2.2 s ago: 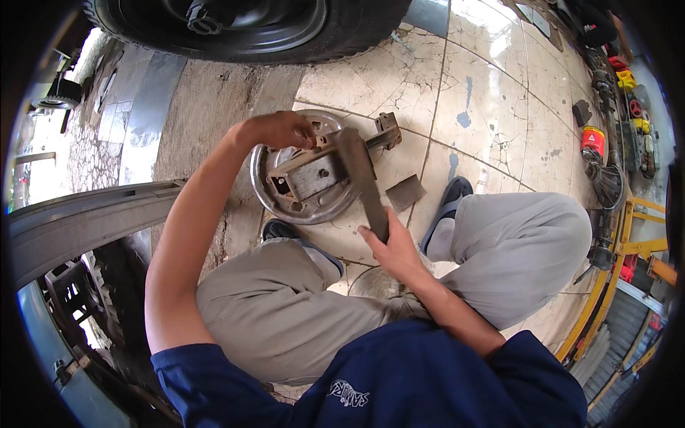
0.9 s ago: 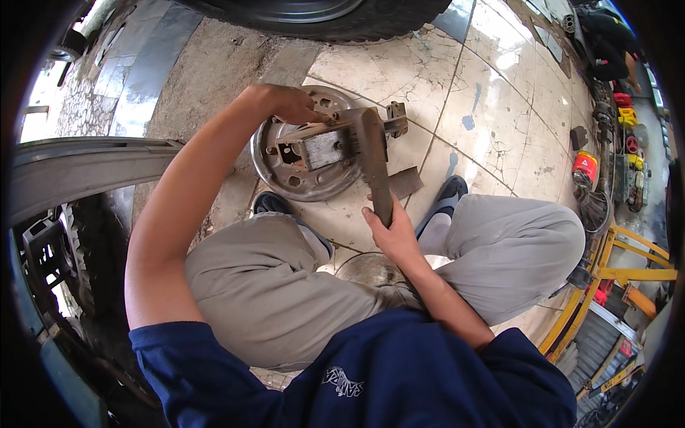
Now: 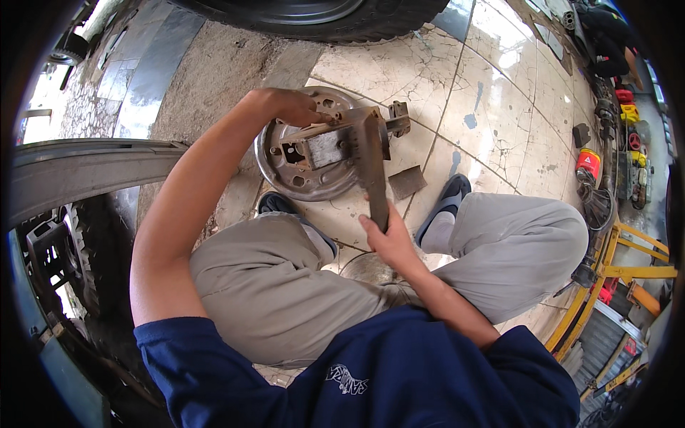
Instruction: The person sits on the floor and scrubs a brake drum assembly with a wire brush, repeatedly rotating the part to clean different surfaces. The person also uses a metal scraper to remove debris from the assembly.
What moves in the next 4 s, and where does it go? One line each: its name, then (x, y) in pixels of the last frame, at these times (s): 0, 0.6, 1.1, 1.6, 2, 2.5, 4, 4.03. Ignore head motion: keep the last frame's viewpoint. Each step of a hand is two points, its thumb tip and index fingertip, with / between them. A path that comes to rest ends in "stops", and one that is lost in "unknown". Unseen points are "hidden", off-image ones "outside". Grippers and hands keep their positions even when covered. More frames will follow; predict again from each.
wooden-handled wire brush: (374, 171) (380, 168) (376, 156) (385, 150) (378, 157) (375, 167) (343, 174) (346, 174)
left hand: (330, 121)/(313, 116) (330, 121)/(309, 117) (329, 122)/(308, 119) (329, 121)/(308, 117) (331, 120)/(308, 117) (329, 122)/(306, 117) (323, 127)/(304, 129) (321, 126)/(303, 127)
right hand: (361, 218)/(367, 204) (361, 215)/(368, 203) (365, 204)/(374, 194) (378, 200)/(389, 182) (373, 206)/(389, 179) (365, 213)/(381, 189) (366, 214)/(379, 197) (367, 213)/(380, 197)

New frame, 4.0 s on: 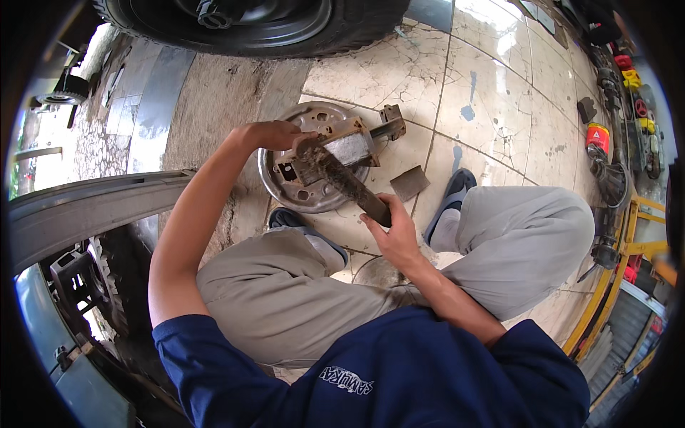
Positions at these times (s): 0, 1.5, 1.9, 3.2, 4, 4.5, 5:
wooden-handled wire brush: (342, 181) (370, 171) (372, 163) (375, 165) (371, 162) (357, 172) (365, 172)
left hand: (315, 138)/(301, 140) (325, 136)/(329, 130) (315, 136)/(317, 132) (320, 139)/(322, 133) (321, 134)/(323, 129) (323, 130)/(322, 131) (305, 141)/(301, 136)
right hand: (365, 216)/(378, 199) (373, 212)/(384, 177) (370, 210)/(383, 174) (372, 211)/(382, 175) (374, 208)/(384, 170) (366, 217)/(374, 177) (363, 221)/(374, 180)

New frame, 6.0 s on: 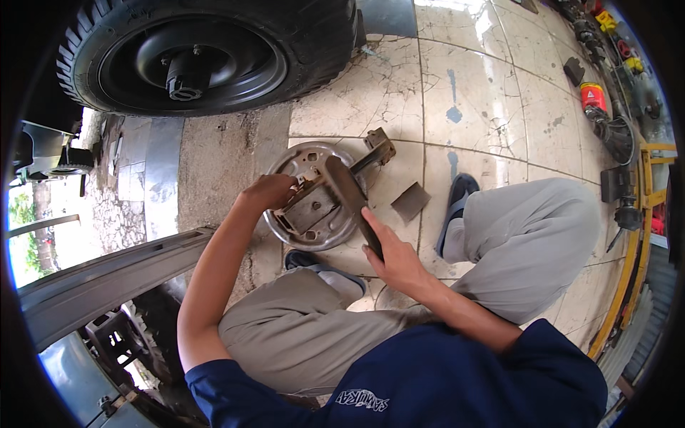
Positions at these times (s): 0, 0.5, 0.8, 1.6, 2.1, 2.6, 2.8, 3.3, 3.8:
wooden-handled wire brush: (354, 204) (342, 218) (344, 219) (361, 203) (363, 203) (350, 209) (354, 210) (360, 201) (362, 200)
left hand: (291, 194)/(295, 188) (296, 186)/(297, 174) (303, 188)/(304, 178) (297, 188)/(294, 180) (309, 172)/(308, 170) (312, 176)/(306, 177) stops
right hand: (362, 256)/(365, 212) (363, 258)/(362, 216) (361, 262)/(372, 215) (368, 252)/(378, 221) (367, 249)/(378, 222) (365, 251)/(375, 223) (361, 257)/(373, 230) (369, 248)/(383, 223) (374, 245)/(387, 219)

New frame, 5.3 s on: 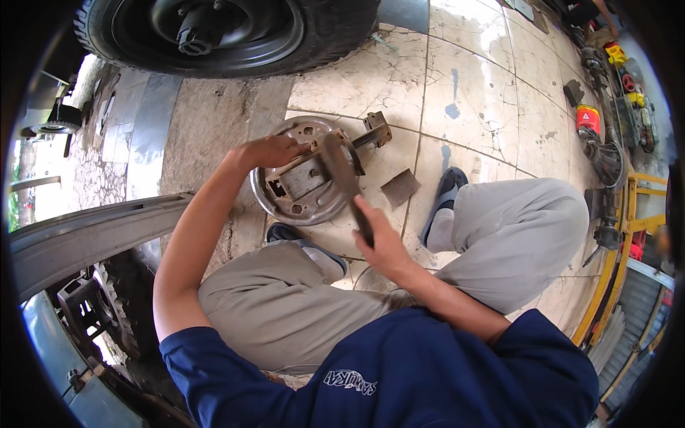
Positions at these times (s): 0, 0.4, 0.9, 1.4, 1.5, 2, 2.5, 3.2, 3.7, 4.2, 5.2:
wooden-handled wire brush: (348, 186) (343, 184) (341, 190) (356, 175) (336, 188) (350, 186) (365, 175) (350, 185) (342, 188) (342, 197) (340, 179)
right hand: (357, 232)/(358, 196) (356, 232)/(359, 196) (352, 236)/(357, 197) (355, 228)/(362, 190) (352, 233)/(357, 195) (355, 232)/(362, 195) (360, 225)/(366, 190) (359, 231)/(363, 196) (353, 235)/(358, 198) (349, 243)/(355, 205) (348, 226)/(354, 180)

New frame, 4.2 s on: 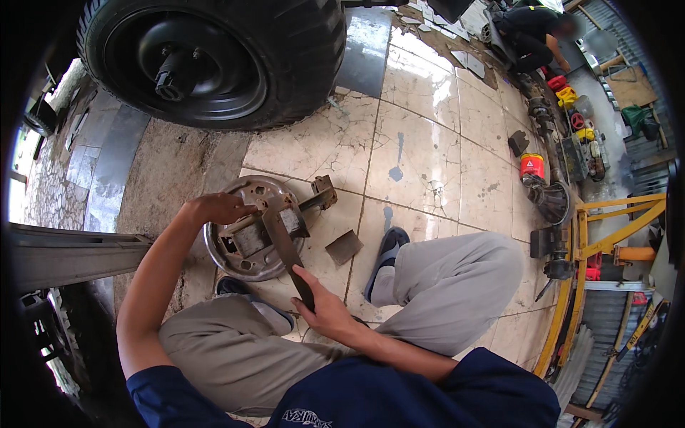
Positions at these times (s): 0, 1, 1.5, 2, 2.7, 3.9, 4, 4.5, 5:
wooden-handled wire brush: (288, 257) (287, 240) (297, 232) (297, 231) (285, 243) (301, 229) stops
right hand: (295, 300)/(300, 264) (293, 284)/(299, 242) (298, 279)/(303, 238) (299, 279)/(300, 240) (299, 282)/(300, 244) (301, 275)/(309, 237) stops

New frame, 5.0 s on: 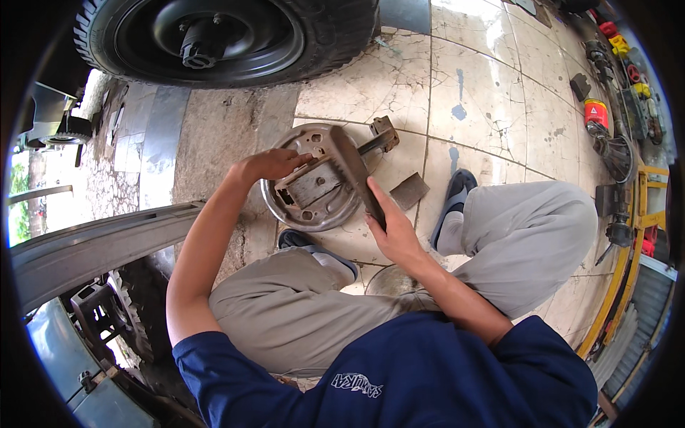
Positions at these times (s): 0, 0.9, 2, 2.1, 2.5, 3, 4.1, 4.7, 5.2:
wooden-handled wire brush: (358, 175) (357, 181) (365, 174) (347, 189) (355, 182) (346, 188) (344, 187) (346, 188) (346, 197)
left hand: (307, 158)/(298, 163) (306, 164)/(297, 169) (315, 156)/(314, 152) (314, 158)/(313, 153) (316, 159)/(299, 165) (321, 159)/(303, 160) (314, 161)/(310, 157) stops
right hand: (364, 222)/(369, 181) (360, 231)/(364, 189) (363, 223)/(372, 182) (357, 230)/(366, 188) (360, 230)/(366, 188) (359, 229)/(364, 188) (361, 228)/(364, 184) (358, 231)/(364, 188) (357, 238)/(366, 193)

